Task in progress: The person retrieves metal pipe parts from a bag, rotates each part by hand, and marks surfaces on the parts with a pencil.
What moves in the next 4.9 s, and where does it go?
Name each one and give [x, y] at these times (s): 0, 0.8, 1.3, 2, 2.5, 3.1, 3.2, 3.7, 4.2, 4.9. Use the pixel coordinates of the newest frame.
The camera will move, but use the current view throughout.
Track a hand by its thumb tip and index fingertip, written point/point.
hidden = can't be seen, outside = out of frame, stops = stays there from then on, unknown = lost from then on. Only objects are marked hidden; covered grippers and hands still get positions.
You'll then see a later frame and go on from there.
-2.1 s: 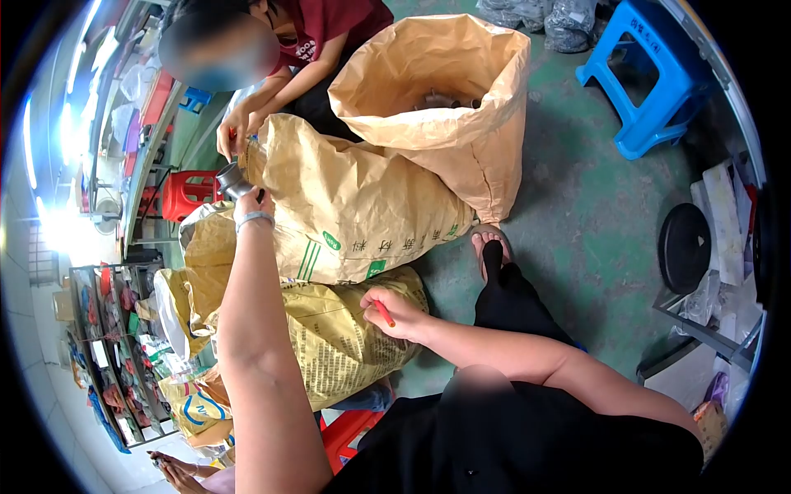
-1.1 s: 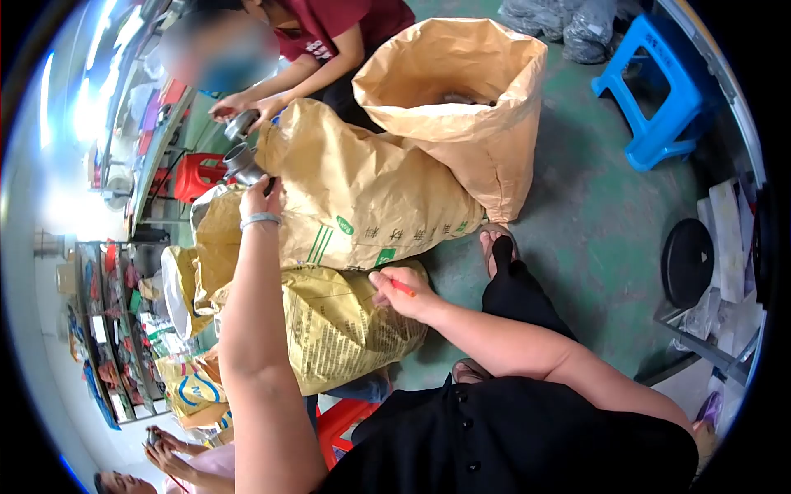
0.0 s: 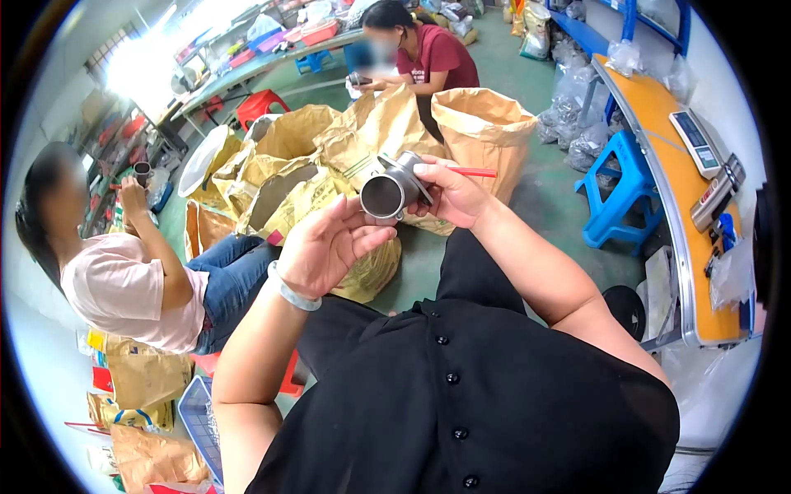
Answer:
gray metal flanged pipe elbow: [395, 189] [419, 100] [496, 6] outside outside outside outside outside outside outside
red pencil: [467, 172] [453, 92] [600, 43] outside outside outside outside outside outside outside
left hand: [339, 193]/[382, 199] [405, 111]/[416, 113] [498, 8]/[502, 14] outside outside outside outside outside outside outside
right hand: [422, 165]/[400, 165] [425, 97]/[419, 83] [577, 34]/[576, 33] outside outside outside outside outside outside outside

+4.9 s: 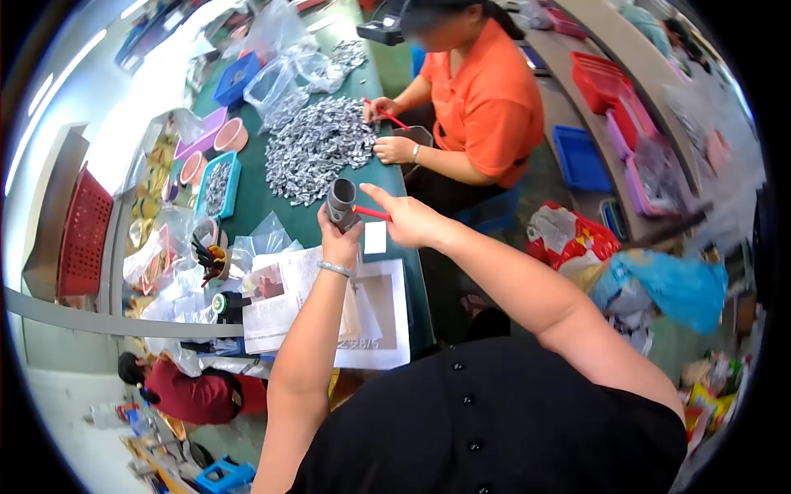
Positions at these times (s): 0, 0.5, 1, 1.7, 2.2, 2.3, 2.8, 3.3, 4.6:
gray metal flanged pipe elbow: [341, 204] [352, 171] [348, 174] [342, 176] [345, 170] [345, 168] [343, 169] [337, 177] outside
red pencil: [373, 214] [380, 169] [388, 177] [423, 233] [424, 230] [424, 229] [425, 232] [424, 237] outside
left hand: [363, 228]/[333, 203] [374, 186]/[344, 168] [371, 185]/[341, 172] [365, 186]/[343, 176] unknown
right hand: [394, 224]/[366, 185] [398, 175]/[372, 149] [402, 182]/[378, 162] [440, 229]/[419, 228] [441, 226]/[421, 224] [440, 225]/[421, 223] [436, 229]/[430, 233] [433, 235]/[426, 238] outside

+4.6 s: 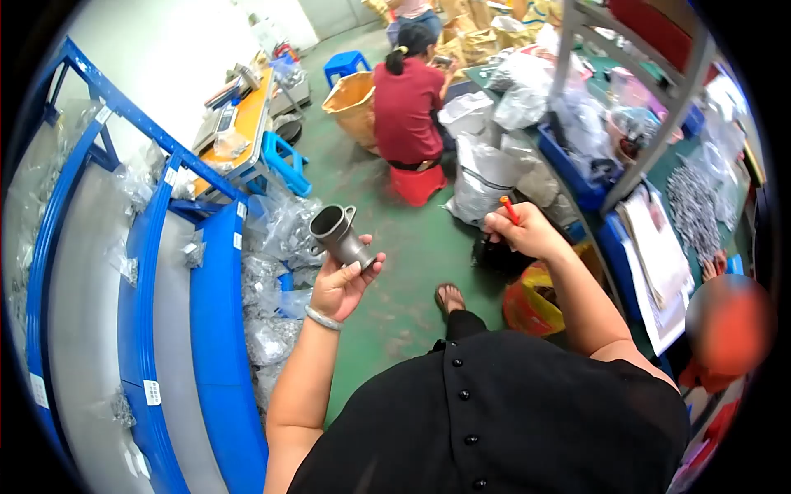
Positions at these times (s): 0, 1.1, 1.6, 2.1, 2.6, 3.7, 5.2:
gray metal flanged pipe elbow: [341, 237] [251, 65] [269, 37] [301, 20] [311, 15] outside outside
red pencil: [510, 211] [327, 50] [315, 39] [308, 14] [315, 8] outside [379, 12]
left hand: [358, 266]/[353, 231] [253, 70]/[257, 63] [269, 42]/[272, 36] [297, 25]/[305, 17] [304, 17]/[315, 14] outside outside
right hand: [488, 218]/[494, 235] [322, 53]/[324, 58] [310, 42]/[312, 45] [301, 17]/[302, 19] [310, 10]/[310, 13] outside [379, 12]/[378, 13]

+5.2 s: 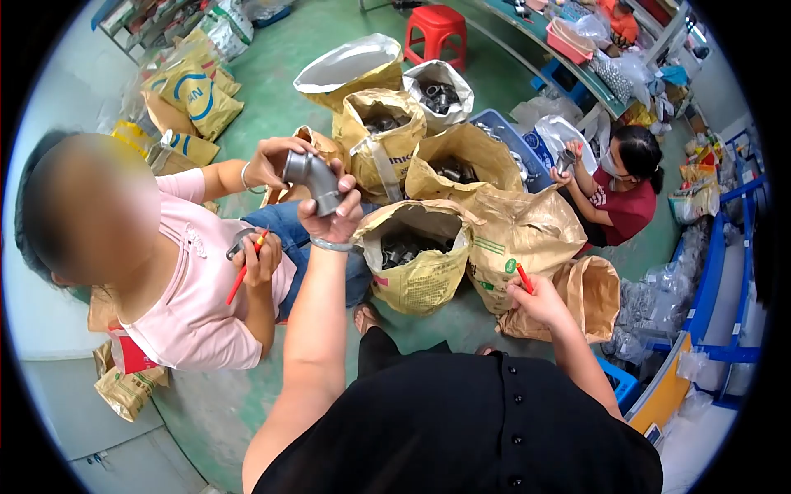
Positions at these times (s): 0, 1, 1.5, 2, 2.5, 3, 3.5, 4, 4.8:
gray metal flanged pipe elbow: [315, 178] [259, 135] [252, 123] [269, 133] [302, 165] [396, 198] [466, 338] [466, 419] [469, 404]
red pencil: [525, 280] [516, 280] [512, 297] [520, 307] [516, 304] [539, 280] [528, 360] [490, 434] [497, 414]
left hand: [307, 207]/[337, 161] [248, 160]/[277, 119] [240, 147]/[271, 104] [265, 161]/[277, 110] [302, 194]/[305, 141] [388, 218]/[409, 177] [459, 360]/[477, 334] [454, 413]/[466, 406] [456, 410]/[466, 396]
right hand: [509, 289]/[509, 291] [503, 289]/[502, 290] [504, 304]/[499, 304] [510, 311]/[507, 312] [509, 308]/[507, 308] [532, 281]/[529, 281] [514, 359]/[512, 349] [468, 437]/[483, 416] [482, 414]/[480, 402]

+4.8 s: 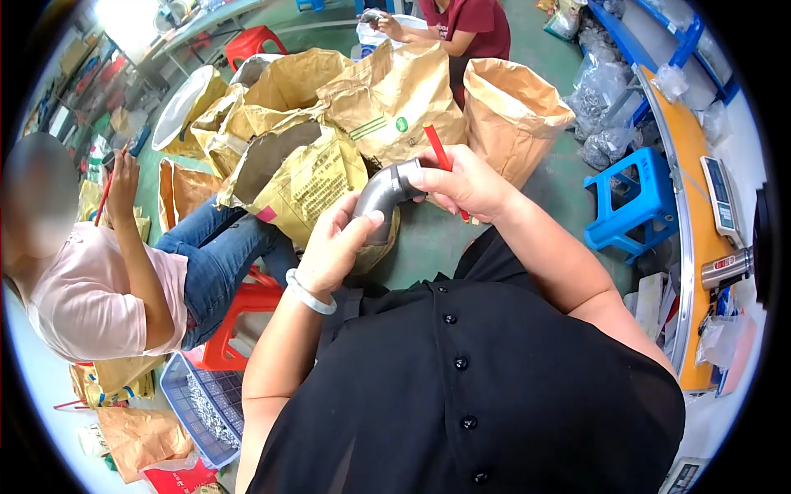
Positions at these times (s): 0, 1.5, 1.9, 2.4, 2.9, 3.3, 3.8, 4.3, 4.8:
gray metal flanged pipe elbow: [387, 191] [406, 187] [404, 186] [399, 193] [400, 194] [397, 187] [409, 195] [419, 203] [393, 191]
red pencil: [445, 167] [451, 159] [450, 155] [434, 152] [414, 185] [448, 186] [466, 180] [469, 164] [498, 114]
left hand: [377, 217]/[383, 194] [397, 238]/[397, 182] [395, 228]/[404, 185] [368, 216]/[407, 207] [365, 213]/[407, 205] [364, 216]/[381, 189] [382, 233]/[362, 185] [384, 229]/[400, 195] [385, 234]/[400, 195]
right hand: [413, 176]/[404, 179] [426, 193]/[411, 156] [424, 188]/[411, 155] [405, 173]/[418, 160] [399, 198]/[424, 163] [428, 207]/[417, 153] [456, 213]/[423, 151] [463, 212]/[420, 165] [470, 104]/[450, 103]

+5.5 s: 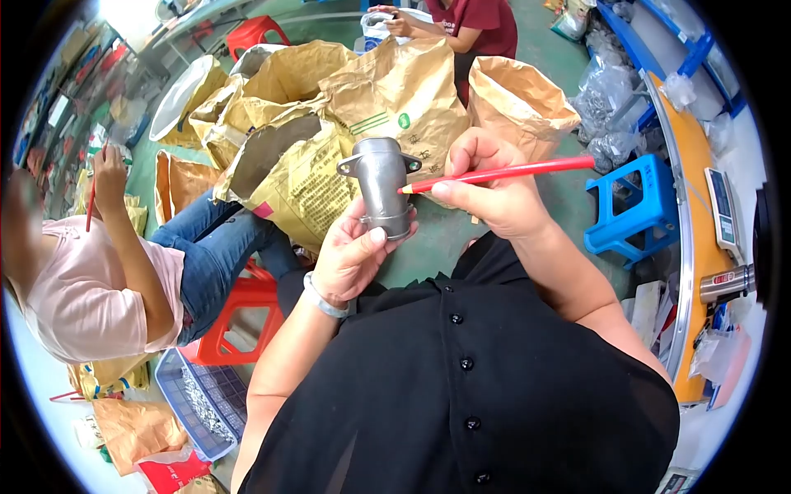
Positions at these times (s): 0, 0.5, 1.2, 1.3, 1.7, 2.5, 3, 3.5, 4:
red pencil: [497, 174] [482, 211] [466, 212] [466, 213] [479, 204] [481, 192] [480, 198] [519, 166] [517, 174]
right hand: [440, 187]/[456, 170] [414, 205]/[417, 196] [404, 208]/[407, 202] [402, 211]/[408, 206] [412, 211]/[415, 205] [411, 194]/[416, 190] [412, 211]/[417, 205] [462, 154]/[453, 147] [453, 163]/[444, 144]

